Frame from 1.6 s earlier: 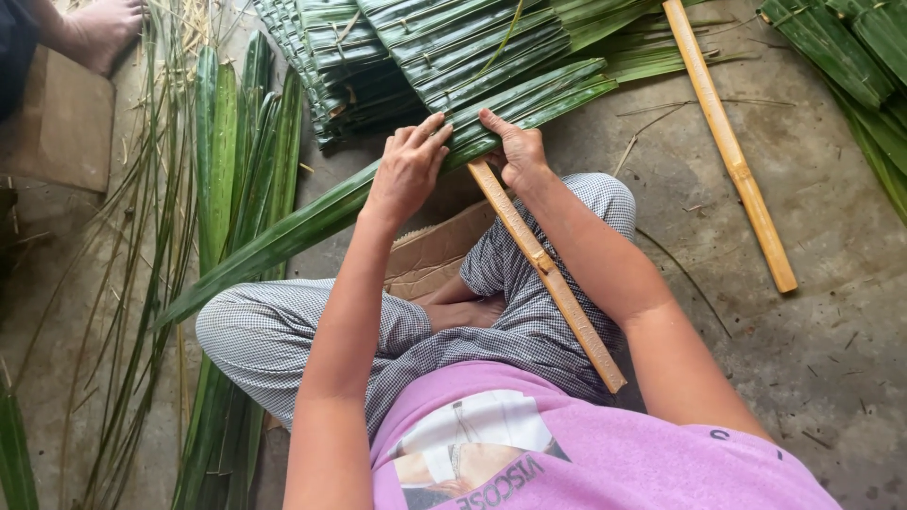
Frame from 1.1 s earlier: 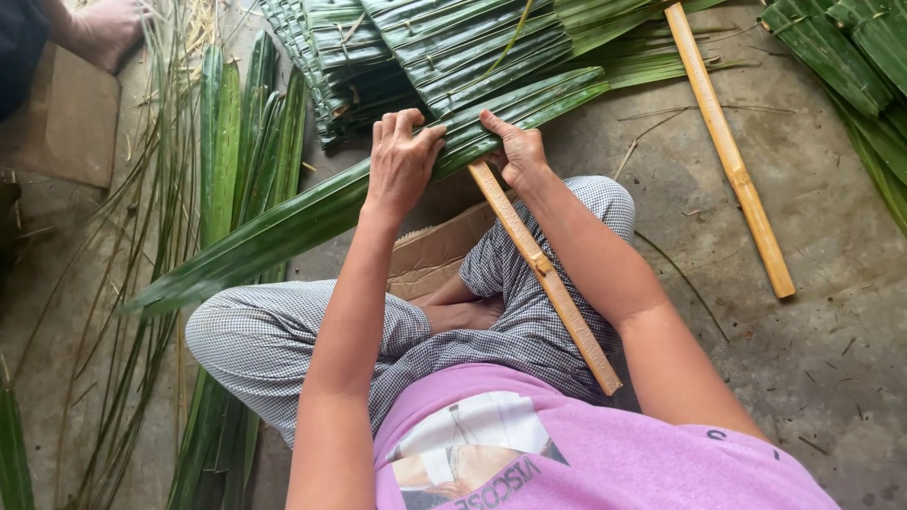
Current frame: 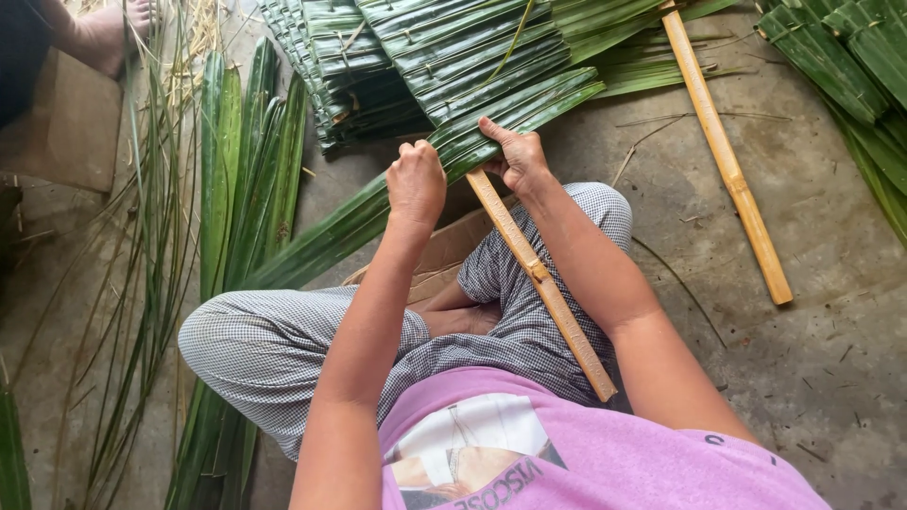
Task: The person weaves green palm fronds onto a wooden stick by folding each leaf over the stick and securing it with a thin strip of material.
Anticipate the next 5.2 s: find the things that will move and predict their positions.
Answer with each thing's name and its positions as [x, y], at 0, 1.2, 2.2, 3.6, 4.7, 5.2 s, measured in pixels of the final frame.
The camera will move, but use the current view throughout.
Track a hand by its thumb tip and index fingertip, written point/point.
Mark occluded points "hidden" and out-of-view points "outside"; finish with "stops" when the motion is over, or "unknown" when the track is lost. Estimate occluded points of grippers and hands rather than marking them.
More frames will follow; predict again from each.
bamboo stick with woven palm panel: [522, 249] [548, 234] [635, 256] [583, 241] [564, 234] [555, 234]
long green palm leaves: [453, 149] [536, 109] [625, 125] [575, 119] [549, 124] [542, 117]
left hand: [428, 158]/[427, 164] [489, 125]/[487, 129] [572, 144]/[567, 146] [520, 119]/[517, 124] [494, 156]/[517, 157] [484, 148]/[515, 162]
right hand: [476, 114]/[487, 131] [507, 111]/[495, 167] [631, 95]/[621, 126] [592, 102]/[599, 108] [578, 103]/[589, 119] [568, 94]/[575, 106]

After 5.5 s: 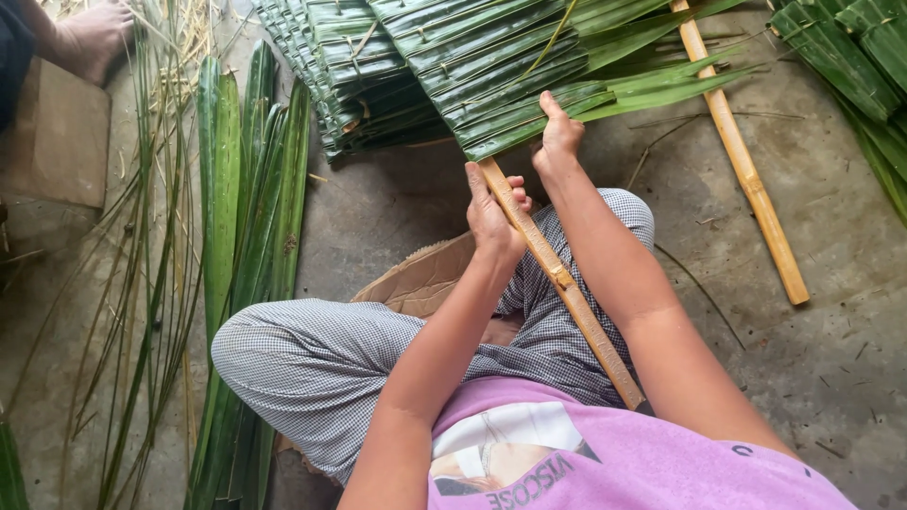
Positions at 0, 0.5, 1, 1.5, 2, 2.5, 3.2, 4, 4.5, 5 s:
bamboo stick with woven palm panel: [543, 249] [537, 246] [529, 248] [523, 243] [520, 245] [523, 248] [525, 250] [527, 252] stops
thin binding strip: [556, 34] [556, 34] [556, 34] [556, 34] [462, 75] [470, 98] [482, 126] [465, 110] [452, 156] [463, 112]
left hand: [465, 165]/[502, 174] [461, 110]/[438, 148] [455, 115]/[454, 140] [488, 31]/[546, 25] [442, 79]/[439, 88] [452, 90]/[448, 100] [449, 103]/[453, 110] [450, 142]/[455, 142] [435, 174]/[442, 161] [453, 159]/[461, 154]
right hand: [543, 94]/[548, 99] [529, 84]/[530, 86] [490, 103]/[486, 123] [476, 110]/[488, 118] [472, 108]/[478, 113] [474, 115]/[475, 108] [475, 109]/[481, 115] stops

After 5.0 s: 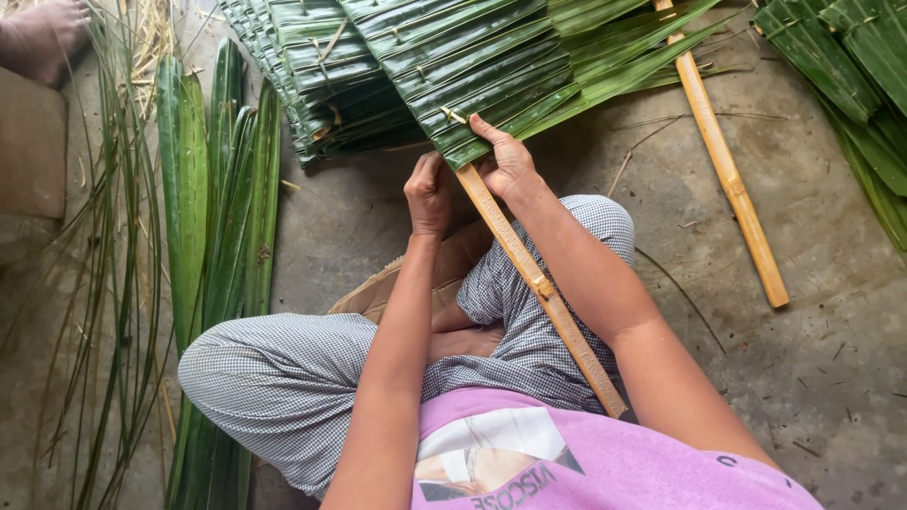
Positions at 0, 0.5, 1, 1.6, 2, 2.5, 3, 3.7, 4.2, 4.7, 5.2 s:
bamboo stick with woven palm panel: [523, 261] [524, 262] [524, 262] [517, 263] [502, 263] [484, 224] [484, 225] [508, 236] [397, 168] [388, 171] [391, 123]
long green palm leaves: [522, 119] [518, 123] [519, 121] [525, 116] [516, 106] [512, 104] [513, 103] [529, 83] hidden hidden hidden
thin binding strip: [452, 116] [452, 119] [454, 117] [450, 119] [444, 104] [479, 164] [478, 167] hidden hidden hidden hidden
left hand: [443, 162]/[451, 157] [448, 162]/[457, 161] [451, 157]/[457, 160] [462, 134]/[461, 139] [490, 114]/[493, 107] [552, 200]/[553, 196] [563, 209]/[562, 205] [299, 193]/[314, 191] [322, 173]/[332, 175] [327, 165]/[336, 166] [200, 259]/[202, 250]
right hand: [465, 115]/[472, 120] [464, 119]/[471, 122] [467, 119]/[474, 122] [468, 119]/[476, 127] [455, 105]/[465, 117] [452, 96]/[459, 105] [455, 95]/[457, 109] [505, 133]/[503, 165] outside/[414, 35] [377, 44]/[385, 73] [515, 56]/[515, 80]

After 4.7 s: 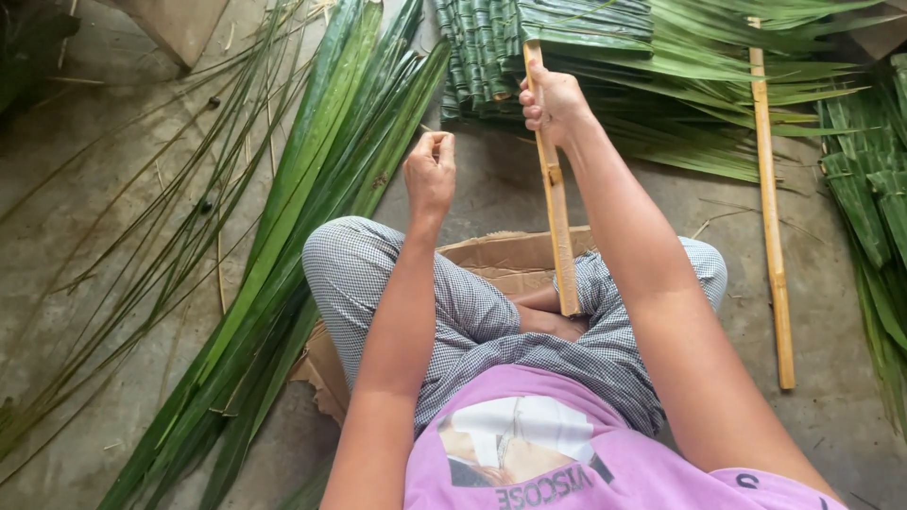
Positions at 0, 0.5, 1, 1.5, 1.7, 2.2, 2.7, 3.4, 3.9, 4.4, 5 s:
bamboo stick with woven palm panel: [550, 159] [517, 179] stops
long green palm leaves: hidden hidden hidden hidden hidden hidden hidden [342, 89] [321, 115] [286, 148] [279, 138]
left hand: [450, 138]/[453, 143] [299, 172]/[302, 165] [304, 273]/[293, 251] [302, 221]/[301, 203] [303, 189]/[306, 171] [371, 109]/[372, 82] [357, 26]/outside [332, 148]/[294, 119] [337, 177]/[322, 169] [297, 180]/[292, 181] [260, 136]/[256, 126]
right hand: [530, 60]/[525, 86] [637, 118]/[626, 137] [715, 178]/[731, 172] [759, 121]/[756, 117] [766, 84]/[754, 82] unknown

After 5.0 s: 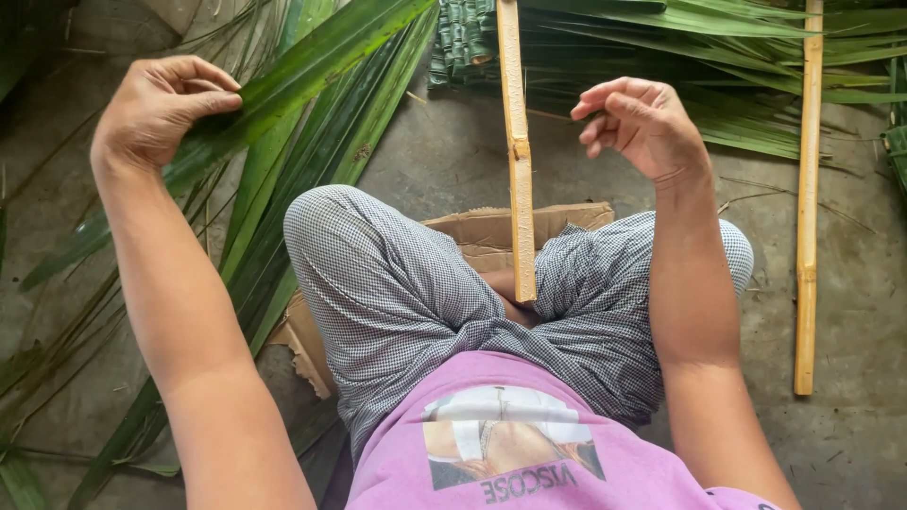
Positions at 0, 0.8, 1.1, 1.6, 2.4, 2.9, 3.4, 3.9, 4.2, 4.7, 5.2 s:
long green palm leaves: [262, 102] [294, 167] [299, 139] [312, 164] [314, 59] [504, 95] [496, 108] [490, 110] [487, 108] [456, 67] [452, 73]
left hand: [242, 100]/[237, 89] [324, 177]/[285, 148] [315, 162]/[274, 134] [330, 180]/[304, 159] [296, 98]/[289, 45] [514, 113]/[499, 59] [493, 92]/[501, 71] [497, 93]/[503, 70] [500, 85]/[501, 58] [523, 89]/[525, 41] [519, 95]/[520, 47]
right hand: [605, 103]/[584, 99] [614, 92]/[605, 84] [614, 89]/[605, 81] [614, 91]/[606, 84] [593, 125]/[566, 85] [597, 94]/[584, 97] [588, 97]/[586, 93] [601, 87]/[587, 97] [593, 87]/[583, 95] [589, 60]/[584, 65] [585, 58]/[580, 68]

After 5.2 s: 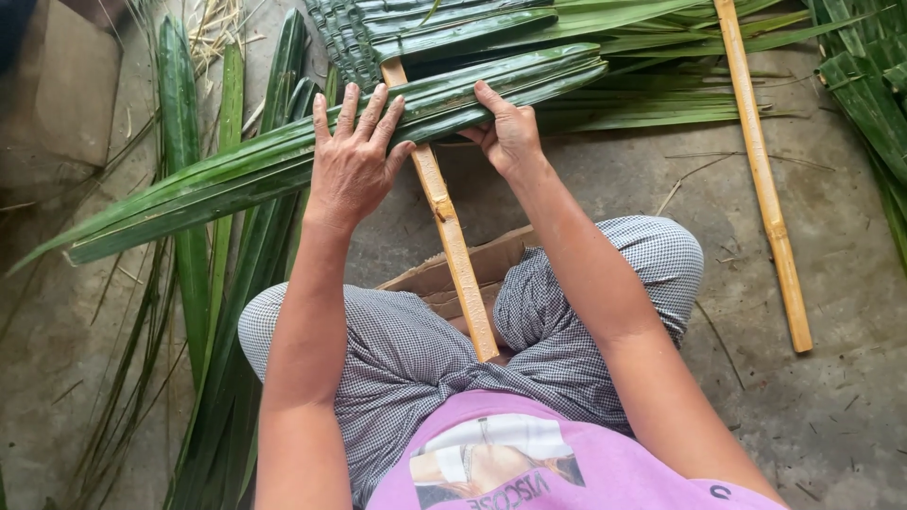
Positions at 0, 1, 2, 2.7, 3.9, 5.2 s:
bamboo stick with woven palm panel: [441, 204] [441, 204] [441, 204] [441, 204] [441, 204] [494, 199]
long green palm leaves: [347, 136] [360, 135] [457, 101] [496, 96] [487, 98] [521, 51]
left hand: [414, 145]/[400, 98] [411, 122]/[397, 99] [429, 96]/[403, 129] [431, 98]/[422, 101] [427, 89]/[421, 98] [454, 143]/[472, 143]
right hand: [476, 84]/[475, 93] [447, 93]/[455, 112] [443, 100]/[455, 113] [456, 107]/[460, 162] [513, 72]/[520, 91] [551, 43]/[561, 65]

